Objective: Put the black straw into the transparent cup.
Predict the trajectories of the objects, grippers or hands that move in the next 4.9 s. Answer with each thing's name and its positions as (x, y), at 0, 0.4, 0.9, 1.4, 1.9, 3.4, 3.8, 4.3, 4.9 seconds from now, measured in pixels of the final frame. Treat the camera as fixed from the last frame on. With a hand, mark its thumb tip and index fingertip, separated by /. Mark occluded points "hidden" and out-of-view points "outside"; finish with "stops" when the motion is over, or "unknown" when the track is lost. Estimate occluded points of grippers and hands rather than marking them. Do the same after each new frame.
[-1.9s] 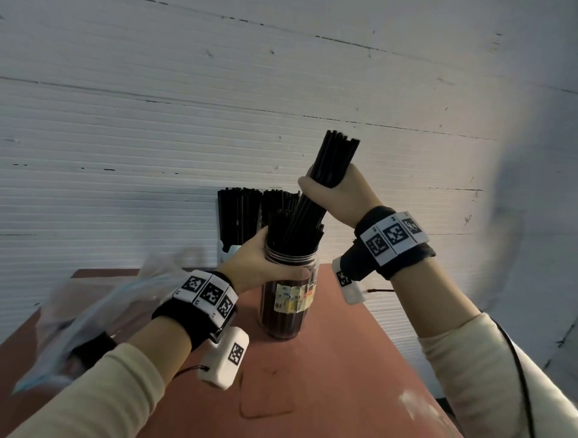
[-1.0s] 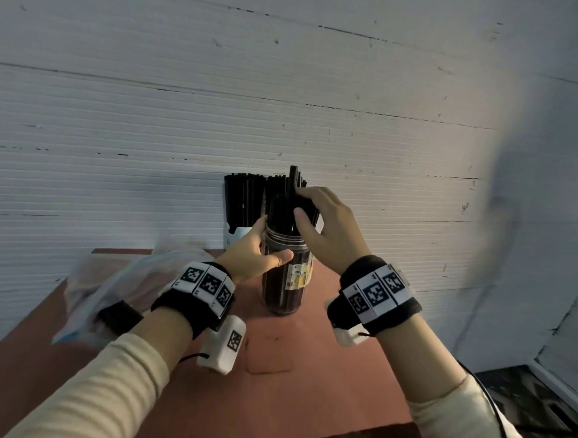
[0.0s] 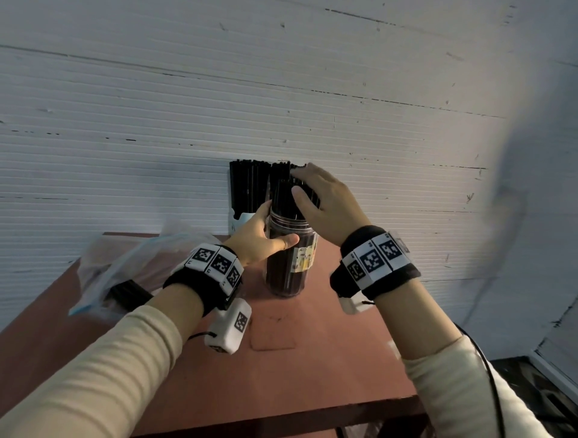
bundle of black straws: (132, 295) (132, 295) (132, 295) (132, 295) (148, 301) (240, 265) (279, 255) (353, 157) (331, 149)
transparent jar with label: (290, 257) (288, 260) (275, 260) (263, 275) (263, 275) (263, 275) (279, 266) (293, 257) (293, 254)
clear plastic zip bag: (140, 269) (140, 269) (140, 269) (161, 264) (161, 270) (136, 273) stops
left hand: (298, 237)/(282, 202) (295, 240)/(279, 203) (252, 241)/(260, 212) (126, 273)/(150, 259) (119, 275)/(154, 253) (273, 265)/(259, 289) (304, 280)/(297, 285) (326, 228)/(274, 167) (314, 222)/(303, 200)
right hand: (295, 185)/(293, 167) (283, 199)/(280, 171) (270, 188)/(270, 159) (135, 293)/(135, 291) (155, 317)/(135, 307) (228, 240)/(233, 187) (256, 244)/(262, 253) (343, 128)/(346, 151) (317, 127)/(329, 148)

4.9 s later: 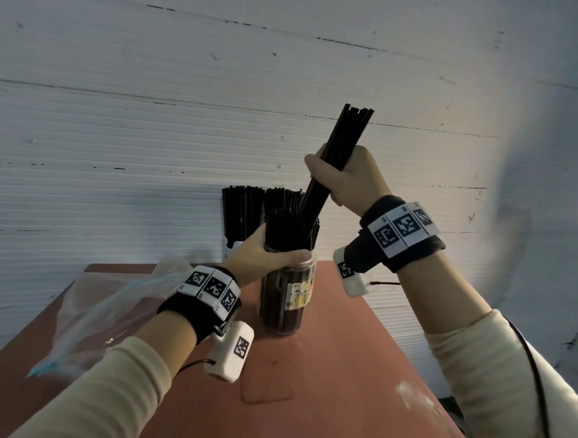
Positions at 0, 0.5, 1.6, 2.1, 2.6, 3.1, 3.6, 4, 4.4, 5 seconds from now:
bundle of black straws: (325, 179) (305, 180) (302, 210) hidden hidden hidden hidden hidden hidden hidden
transparent jar with label: (287, 294) (286, 295) (283, 300) (283, 303) (281, 303) (285, 301) (289, 303) (290, 302) (333, 269) (317, 245)
left hand: (310, 254)/(298, 230) (310, 245)/(299, 228) (299, 263)/(283, 236) (304, 260)/(282, 240) (292, 265)/(277, 242) (292, 264)/(279, 242) (290, 262)/(291, 243) (285, 259)/(279, 242) (263, 223)/(225, 209) (266, 233)/(232, 232)
right hand: (310, 157)/(323, 178) (287, 157)/(304, 179) (304, 172)/(306, 136) (291, 230)/(287, 204) (278, 236)/(280, 208) (285, 236)/(285, 202) (294, 259)/(328, 216) (284, 265)/(300, 238) (327, 238)/(348, 227) (316, 220)/(335, 215)

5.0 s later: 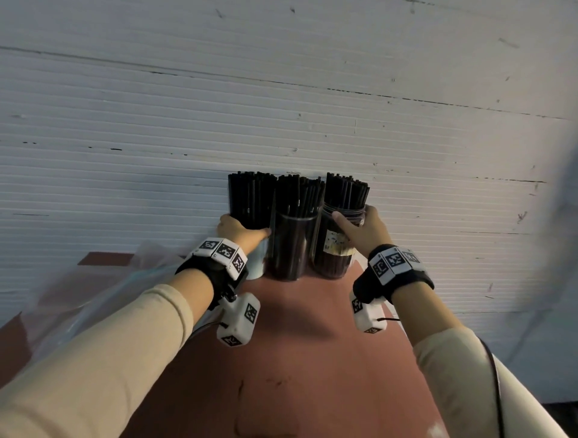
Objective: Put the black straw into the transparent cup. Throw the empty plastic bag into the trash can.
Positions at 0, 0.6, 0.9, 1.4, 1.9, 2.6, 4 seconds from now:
clear plastic zip bag: (104, 296) (104, 296) (149, 314) (163, 256) (166, 248) (203, 242) (206, 275)
white cup of black straws: (253, 238) (242, 245) (242, 245) hidden hidden hidden hidden
left hand: (277, 227)/(240, 224) (230, 212)/(230, 210) (133, 287)/(152, 266) (106, 244)/(102, 217) (152, 245)/(160, 219) (153, 256)/(119, 185) (212, 299)/(199, 197)
right hand: (336, 214)/(358, 209) (249, 264)/(254, 271) (168, 341)/(182, 330) (161, 265)/(196, 220) (166, 288)/(146, 214) (223, 263)/(222, 205) (185, 272)/(192, 203)

